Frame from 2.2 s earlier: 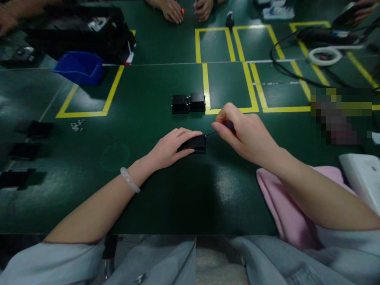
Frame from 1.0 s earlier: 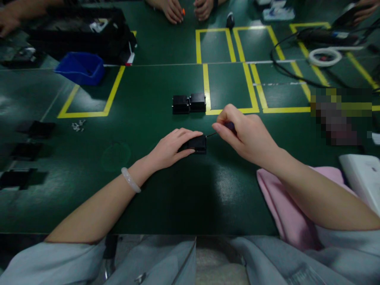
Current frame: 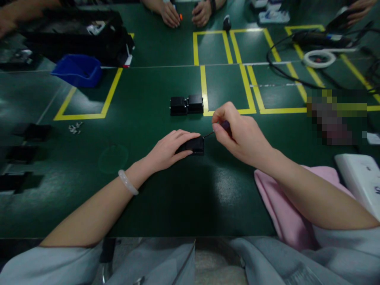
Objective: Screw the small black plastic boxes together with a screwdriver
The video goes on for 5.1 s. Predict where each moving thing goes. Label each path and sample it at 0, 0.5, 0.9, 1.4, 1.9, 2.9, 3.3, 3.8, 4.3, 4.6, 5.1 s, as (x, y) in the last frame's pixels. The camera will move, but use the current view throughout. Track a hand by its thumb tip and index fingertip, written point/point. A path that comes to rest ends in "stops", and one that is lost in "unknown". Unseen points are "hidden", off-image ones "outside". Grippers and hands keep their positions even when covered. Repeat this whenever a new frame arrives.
left hand: (192, 151)/(199, 135) (192, 150)/(200, 136) (192, 151)/(200, 136) (192, 151)/(199, 135) (191, 151)/(200, 135) (190, 151)/(198, 134) (191, 143)/(198, 134) (200, 143)/(202, 133) (208, 135)/(205, 132) stops
right hand: (214, 126)/(213, 124) (211, 127)/(215, 128) (216, 124)/(215, 124) (214, 125)/(215, 125) (218, 125)/(214, 119) (218, 124)/(214, 117) (217, 124)/(214, 119) (214, 125)/(214, 123) (219, 125)/(215, 113) (215, 125)/(215, 119) (220, 126)/(215, 115)

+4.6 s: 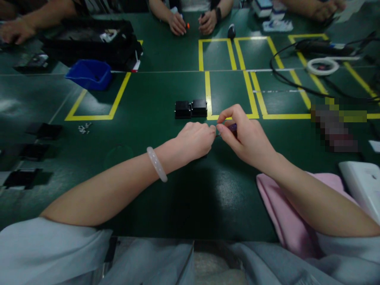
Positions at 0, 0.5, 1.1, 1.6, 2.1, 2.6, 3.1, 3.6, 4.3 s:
purple-handled screwdriver: (221, 132) (222, 133) (236, 119) (217, 125) (218, 127) (215, 127) (215, 129) (213, 133) (216, 129)
flat black plastic cover: hidden hidden hidden hidden (197, 146) (197, 146) (197, 146) (197, 148) (170, 128)
left hand: (209, 138)/(208, 136) (210, 137)/(207, 137) (193, 135)/(191, 129) (101, 124)/(92, 130) (96, 124)/(86, 129) (136, 125)/(134, 117) (197, 157)/(199, 140) (197, 157)/(197, 146) (166, 125)/(174, 134)
right hand: (219, 129)/(218, 123) (223, 130)/(219, 119) (240, 110)/(238, 108) (219, 116)/(219, 121) (223, 121)/(218, 124) (220, 130)/(212, 123) (217, 133)/(210, 134) (216, 135)/(210, 142) (217, 132)/(212, 137)

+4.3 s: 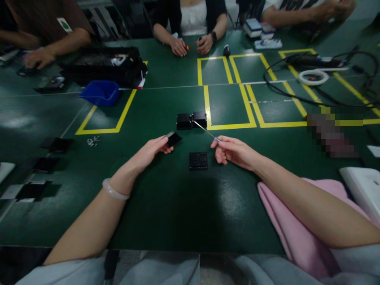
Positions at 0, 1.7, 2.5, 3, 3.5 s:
small black plastic box: (198, 161) (147, 176) hidden hidden (25, 198)
flat black plastic cover: (173, 139) (165, 142) stops
left hand: (169, 136)/(177, 144) (148, 186)/(151, 172) unknown

